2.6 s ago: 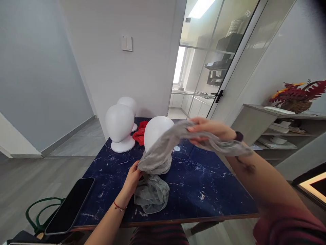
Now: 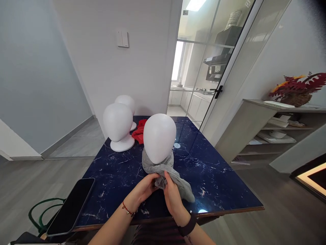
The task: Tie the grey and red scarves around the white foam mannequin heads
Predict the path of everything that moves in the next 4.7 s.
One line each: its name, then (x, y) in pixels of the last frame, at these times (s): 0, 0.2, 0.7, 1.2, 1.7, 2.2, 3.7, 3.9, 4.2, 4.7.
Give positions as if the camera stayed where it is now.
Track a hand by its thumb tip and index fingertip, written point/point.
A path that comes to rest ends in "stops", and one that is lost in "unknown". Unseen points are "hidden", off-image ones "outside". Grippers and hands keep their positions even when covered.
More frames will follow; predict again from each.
left hand: (161, 177)/(162, 176) (164, 178)/(166, 174) (161, 173)/(158, 174) (162, 176)/(159, 177) (162, 169)/(158, 169) (162, 173)/(161, 171) (165, 179)/(170, 174) (165, 179)/(169, 172) (166, 179)/(170, 167) (166, 178)/(173, 169)
right hand: (165, 170)/(161, 168) (168, 170)/(162, 167) (170, 177)/(168, 183) (169, 184)/(168, 181) (170, 180)/(172, 184) (165, 175)/(163, 174) (169, 156)/(166, 157) (169, 157)/(167, 158) (169, 157)/(167, 158) (172, 175)/(170, 163)

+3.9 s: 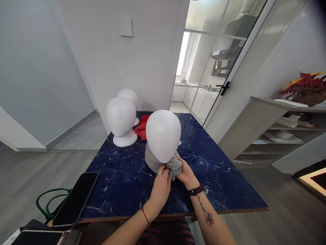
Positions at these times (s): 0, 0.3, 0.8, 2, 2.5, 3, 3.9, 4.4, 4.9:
grey scarf: (164, 165) (164, 165) (162, 165) (163, 164) (168, 172) (167, 173) (168, 174) (168, 173) (181, 160)
white foam mannequin head: (163, 135) (163, 135) (163, 135) (163, 135) (163, 135) (163, 135) (163, 135) (163, 136) (190, 125)
left hand: (169, 176)/(173, 169) (169, 177)/(174, 164) (170, 176)/(177, 167) (166, 175)/(167, 173) (163, 174)/(167, 178) (161, 164)/(163, 168) (146, 170)/(144, 159) (149, 167)/(153, 154) (170, 152)/(173, 141)
right hand: (173, 155)/(171, 156) (173, 154)/(170, 156) (176, 173)/(174, 160) (197, 149)/(197, 148) (177, 198)/(178, 198) (178, 153)/(178, 161) (186, 157)/(183, 152) (168, 167)/(167, 148) (186, 155)/(185, 142)

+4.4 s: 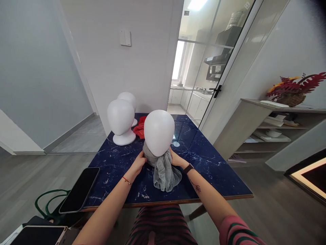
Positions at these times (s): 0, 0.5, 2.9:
grey scarf: (164, 167) (175, 155) (186, 128)
white foam mannequin head: (159, 133) (181, 123) (189, 109)
left hand: (146, 162)/(150, 151) (165, 148)/(169, 139) (168, 152)/(172, 146)
right hand: (164, 161)/(163, 145) (179, 151)/(179, 139) (188, 141)/(187, 139)

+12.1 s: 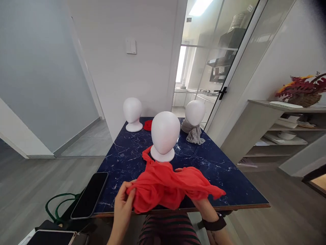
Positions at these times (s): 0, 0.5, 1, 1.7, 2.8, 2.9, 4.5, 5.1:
coral red scarf: (168, 185) (162, 184) (157, 184) (159, 183) (161, 186) (161, 186) (174, 185) (172, 176)

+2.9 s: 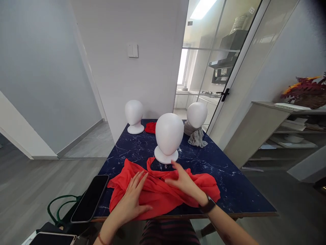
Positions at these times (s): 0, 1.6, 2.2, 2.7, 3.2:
coral red scarf: (162, 190) (176, 190) (174, 180) (203, 159) (173, 178)
left hand: (148, 202)/(148, 173) (125, 188)/(136, 174) (114, 164)/(120, 154) (116, 168)/(123, 158) (107, 181)/(116, 167)
right hand: (167, 179)/(172, 160) (169, 203)/(163, 182) (221, 203)/(202, 187) unknown

